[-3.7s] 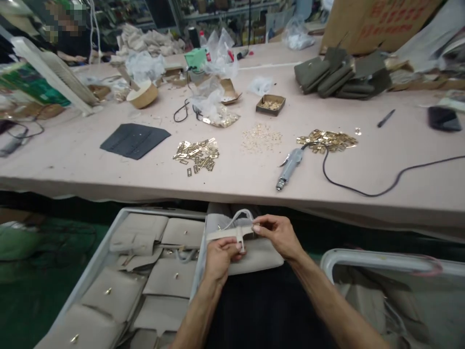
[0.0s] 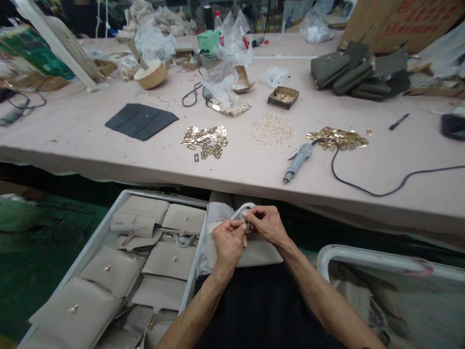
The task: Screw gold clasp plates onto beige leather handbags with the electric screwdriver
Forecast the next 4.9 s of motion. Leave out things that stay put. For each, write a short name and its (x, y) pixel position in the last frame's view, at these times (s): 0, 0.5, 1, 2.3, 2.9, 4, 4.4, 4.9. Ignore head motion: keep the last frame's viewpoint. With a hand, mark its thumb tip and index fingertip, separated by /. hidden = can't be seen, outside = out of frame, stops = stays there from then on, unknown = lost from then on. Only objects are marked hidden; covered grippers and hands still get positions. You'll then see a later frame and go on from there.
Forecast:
beige leather handbag: (247, 245) (250, 244) (250, 245) (246, 242) (243, 244) (234, 241) stops
gold clasp plate: (246, 224) (248, 219) (249, 219) (244, 218) (245, 221) (234, 216) stops
gold rectangular backing plate: (203, 155) (203, 155) (203, 155) (203, 155) (203, 155) (224, 163) (233, 166) (231, 167)
left hand: (248, 223)/(244, 226) (249, 224)/(245, 219) (250, 222)/(244, 220) (251, 220)/(250, 217) (248, 221)/(248, 218) (237, 217)/(237, 220) stops
right hand: (243, 216)/(244, 220) (249, 213)/(247, 213) (249, 214)/(247, 213) (244, 213)/(244, 212) (240, 214)/(243, 217) (218, 151)/(214, 155) (233, 165)/(231, 169) (234, 168)/(230, 168)

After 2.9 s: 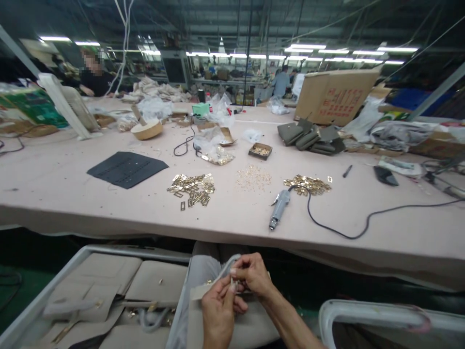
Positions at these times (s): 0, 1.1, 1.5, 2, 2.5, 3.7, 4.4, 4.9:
beige leather handbag: (234, 318) (223, 313) stops
gold clasp plate: (235, 282) (222, 276) (222, 274) (221, 274) (222, 275) hidden hidden hidden
gold rectangular backing plate: (191, 203) (212, 212) (220, 215) (218, 216) (218, 219) (226, 275) stops
left hand: (238, 282)/(238, 277) (225, 276)/(225, 280) (225, 273)/(226, 278) (224, 272)/(225, 278) (227, 273)/(227, 278) (229, 277)/(233, 272) stops
right hand: (229, 273)/(232, 276) (206, 200)/(202, 204) (221, 214)/(219, 218) (221, 217)/(218, 217) (222, 220)/(221, 220) (226, 269)/(227, 268) (227, 270)/(226, 270) (229, 271)/(225, 272)

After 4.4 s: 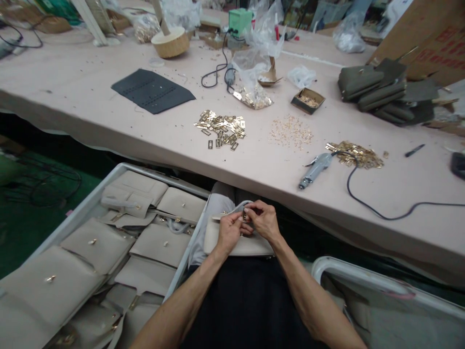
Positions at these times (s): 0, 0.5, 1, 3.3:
grey electric screwdriver: (316, 170) (316, 170) (316, 170) (329, 166)
right hand: (247, 209)/(244, 209) (249, 211)/(245, 211) (249, 211)/(246, 210) (325, 163)/(328, 160)

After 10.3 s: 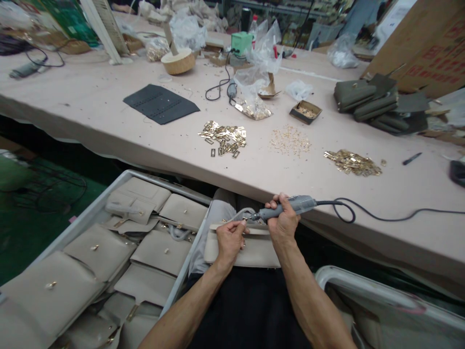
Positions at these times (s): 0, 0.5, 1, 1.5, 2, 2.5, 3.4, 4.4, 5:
right hand: (281, 194)/(284, 198) (281, 195)/(285, 198) (283, 195)/(286, 198) (282, 195)/(286, 198) (282, 195)/(286, 198) (286, 194)/(289, 198) (284, 195)/(288, 198) (270, 198)/(273, 201) (268, 201)/(271, 204)

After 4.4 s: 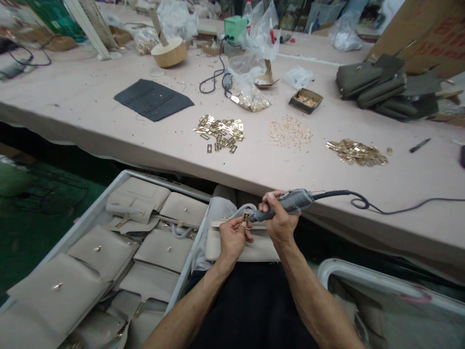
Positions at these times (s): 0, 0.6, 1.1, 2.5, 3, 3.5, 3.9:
grey electric screwdriver: (283, 206) (283, 208) (287, 206) (291, 208) stops
right hand: (269, 194)/(272, 197) (267, 197)/(270, 200) (274, 194)/(278, 197) (276, 195)/(281, 198) stops

